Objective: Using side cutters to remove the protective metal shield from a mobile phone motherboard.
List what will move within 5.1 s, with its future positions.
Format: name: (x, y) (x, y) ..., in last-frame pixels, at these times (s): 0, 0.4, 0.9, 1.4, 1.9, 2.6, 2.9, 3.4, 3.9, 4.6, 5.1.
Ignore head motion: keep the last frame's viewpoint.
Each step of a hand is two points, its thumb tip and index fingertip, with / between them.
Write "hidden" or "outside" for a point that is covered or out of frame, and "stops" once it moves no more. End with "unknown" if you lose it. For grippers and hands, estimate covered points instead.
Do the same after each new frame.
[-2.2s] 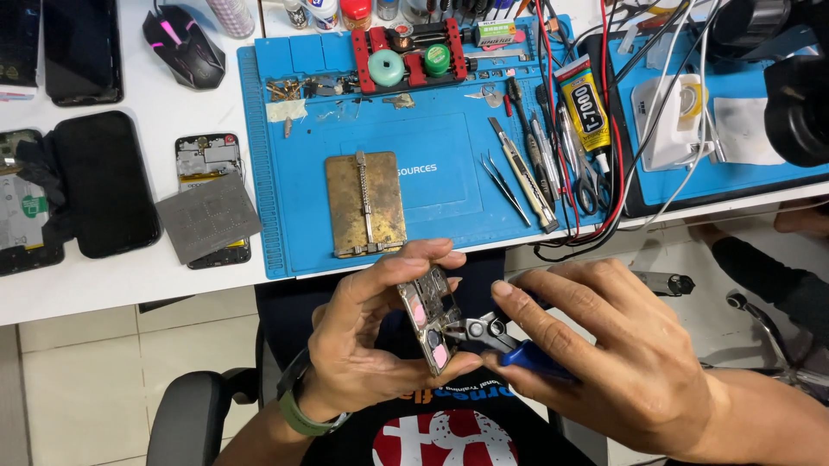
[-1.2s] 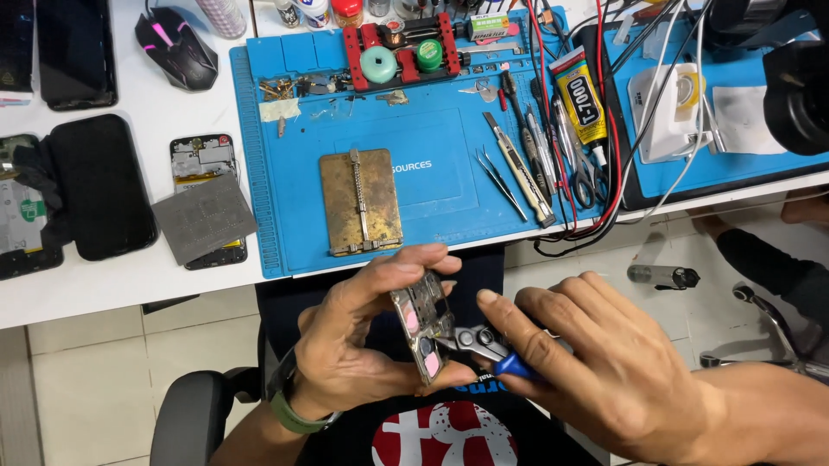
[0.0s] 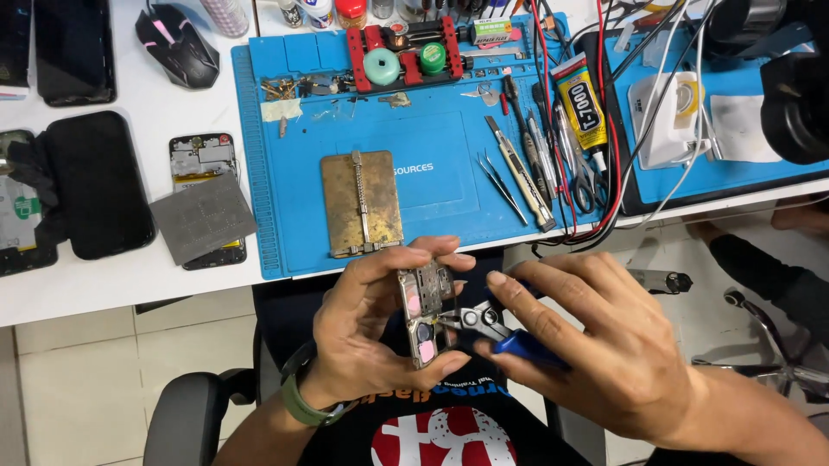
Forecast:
phone motherboard with pink pads: (427, 313) (425, 311) (424, 315) (446, 355) (461, 344) (435, 330) (439, 331) (443, 332) (445, 335) (427, 345) (430, 347)
blue-handled side cutters: (501, 330) (495, 327) (496, 332) (516, 362) (520, 333) (504, 339) (501, 339) (504, 340) (508, 332) (497, 344) (493, 341)
left hand: (460, 363)/(423, 259) (460, 357)/(417, 263) (461, 376)/(413, 263) (462, 418)/(454, 295) (477, 401)/(482, 291) (455, 391)/(436, 276) (464, 392)/(440, 276) (443, 383)/(478, 289) (484, 352)/(450, 294) (467, 372)/(431, 309) (476, 386)/(435, 308)
right hand: (483, 349)/(495, 281) (477, 348)/(484, 279) (486, 358)/(492, 289) (513, 409)/(489, 337) (524, 371)/(548, 367) (480, 366)/(494, 291) (475, 363)/(494, 291) (497, 373)/(490, 316) (508, 365)/(524, 345) (472, 378)/(501, 305) (472, 365)/(490, 291)

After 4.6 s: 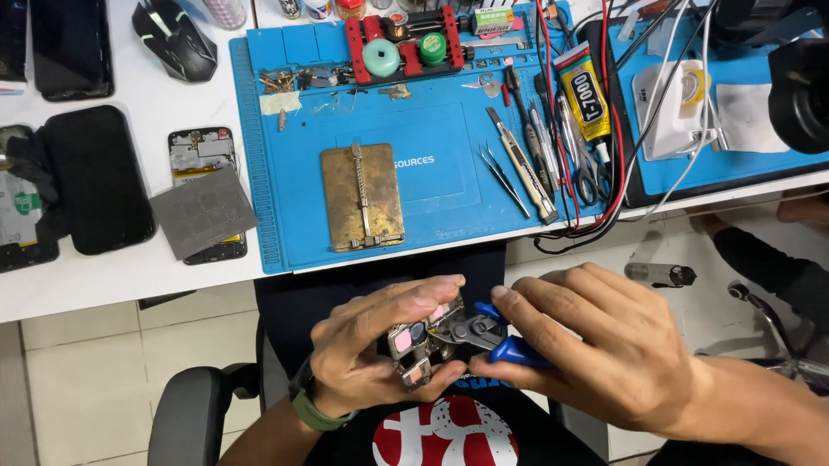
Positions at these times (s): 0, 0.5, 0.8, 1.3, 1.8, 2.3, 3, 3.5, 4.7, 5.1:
phone motherboard with pink pads: (426, 338) (429, 340) (429, 337) (430, 345) (433, 342) (428, 344) (425, 345) (426, 344) (451, 397) (439, 374)
blue-handled side cutters: (497, 337) (494, 333) (495, 332) (497, 344) (497, 344) (496, 341) (505, 338) (497, 331) (532, 370) (520, 364)
left hand: (467, 364)/(430, 302) (476, 379)/(435, 300) (478, 374)/(433, 296) (481, 385)/(430, 306) (454, 362)/(427, 308) (465, 368)/(430, 303) (453, 371)/(440, 300) (468, 378)/(433, 296) (468, 443)/(476, 354) (463, 415)/(467, 328)
right hand: (472, 371)/(501, 297) (472, 357)/(491, 283) (472, 356)/(500, 289) (480, 375)/(505, 299) (459, 361)/(512, 303) (480, 357)/(500, 301) (489, 361)/(503, 295) (468, 354)/(496, 282) (531, 412)/(526, 349) (514, 388)/(529, 317)

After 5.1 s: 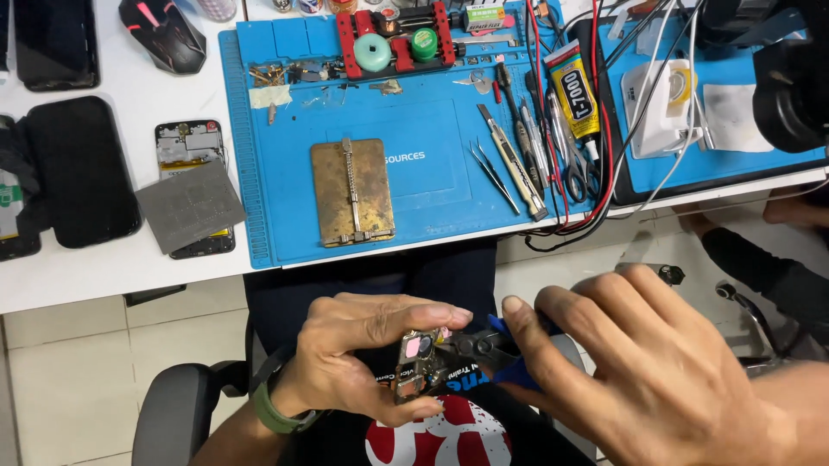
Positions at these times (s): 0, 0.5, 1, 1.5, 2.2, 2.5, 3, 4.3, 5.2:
phone motherboard with pink pads: (425, 362) (421, 361) (424, 354) (426, 346) (429, 348) (437, 380) (410, 352) (347, 235) (353, 262)
blue-handled side cutters: (505, 352) (514, 346) (501, 342) (498, 331) (503, 335) (527, 357) (595, 307) (448, 170) (533, 246)
left hand: (448, 403)/(453, 317) (427, 408)/(432, 304) (439, 401)/(427, 294) (462, 396)/(428, 287) (464, 385)/(433, 295) (461, 407)/(464, 334) (402, 397)/(377, 240) (288, 235)/(344, 197) (377, 337)/(288, 224)
right hand: (499, 376)/(514, 305) (540, 365)/(524, 294) (485, 368)/(507, 289) (474, 354)/(505, 279) (492, 362)/(507, 288) (514, 383)/(520, 317) (576, 342)/(574, 260) (438, 180)/(450, 151) (492, 262)/(527, 186)

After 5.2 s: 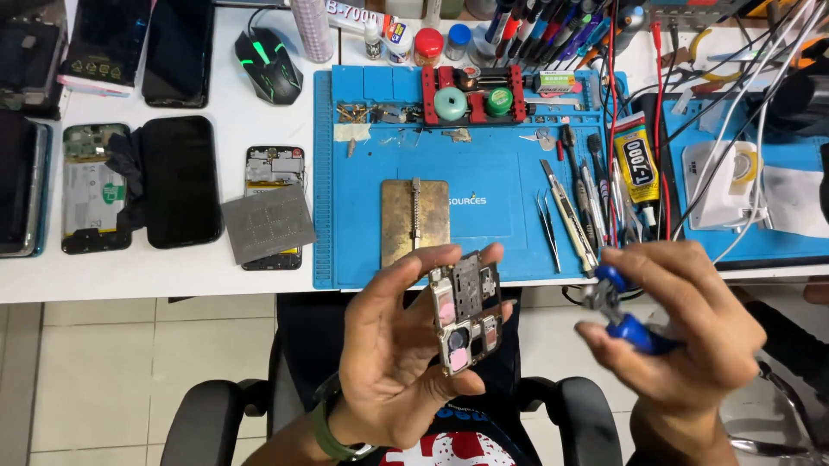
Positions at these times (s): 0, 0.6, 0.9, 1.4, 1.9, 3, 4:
phone motherboard with pink pads: (466, 311) (445, 321) (444, 334) (442, 348) (449, 360) (421, 352) (439, 354)
blue-handled side cutters: (619, 313) (532, 367) (528, 361) (531, 368) (528, 369) (527, 374) (521, 368)
left hand: (478, 383)/(415, 269) (471, 367)/(398, 318) (478, 367)/(391, 351) (484, 377)/(428, 389) (448, 416)/(422, 384) (474, 365)/(388, 399) (486, 359)/(454, 419)
right hand: (576, 322)/(616, 255) (500, 389)/(534, 316) (502, 385)/(534, 312) (501, 383)/(539, 316) (497, 379)/(539, 324) (492, 388)/(541, 328) (487, 379)/(532, 321)

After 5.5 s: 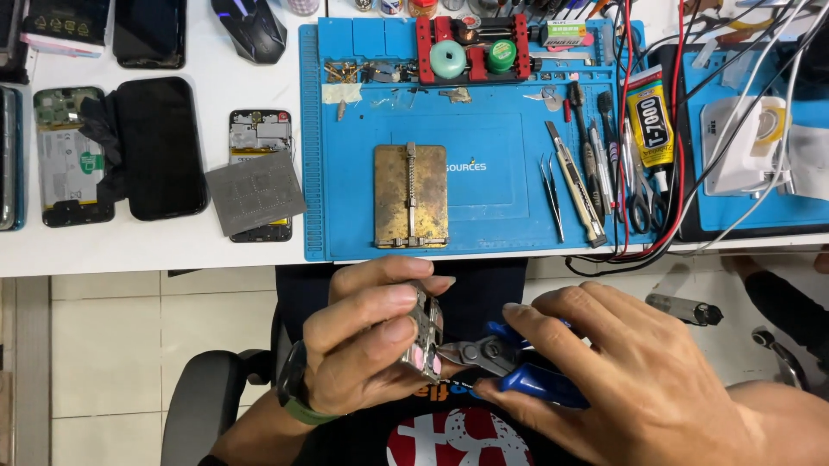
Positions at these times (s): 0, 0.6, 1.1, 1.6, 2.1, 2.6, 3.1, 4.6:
phone motherboard with pink pads: (422, 334) (431, 336) (431, 337) (433, 335) (436, 328) (463, 375) (457, 363) (441, 350)
blue-handled side cutters: (509, 360) (514, 356) (516, 357) (516, 354) (514, 352) (536, 395) (537, 376) (515, 372)
left hand: (460, 357)/(407, 323) (425, 331)/(420, 329) (417, 346)/(407, 315) (424, 353)/(414, 327) (419, 340)/(419, 310) (493, 412)/(471, 327) (486, 427)/(454, 311) (438, 344)/(430, 346)
right hand: (479, 391)/(509, 312) (481, 385)/(520, 311) (489, 386)/(522, 311) (484, 383)/(523, 311) (488, 369)/(530, 319) (530, 432)/(539, 384) (532, 444)/(523, 337) (490, 396)/(518, 313)

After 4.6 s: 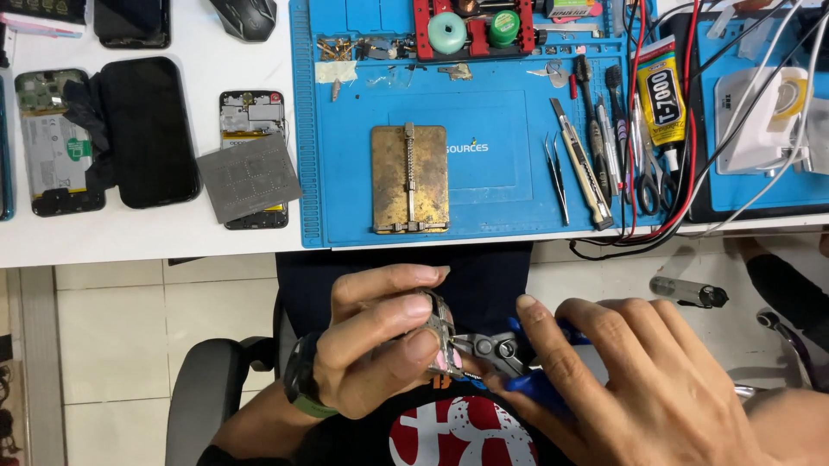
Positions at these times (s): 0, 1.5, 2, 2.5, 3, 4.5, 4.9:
phone motherboard with pink pads: (440, 337) (462, 325) (440, 324) (433, 320) (456, 357) (445, 342) (444, 348)
blue-handled side cutters: (518, 359) (541, 357) (524, 354) (518, 347) (532, 369) (529, 364) (531, 373)
left hand: (438, 330)/(429, 333) (494, 394)/(459, 269) (490, 408)/(417, 273) (499, 387)/(405, 281) (497, 403)/(452, 295) (518, 405)/(420, 302) (515, 412)/(415, 303)
right hand: (493, 382)/(522, 297) (520, 394)/(537, 318) (492, 378)/(527, 290) (506, 382)/(531, 291) (522, 411)/(510, 334) (509, 392)/(545, 312) (516, 403)/(542, 319)

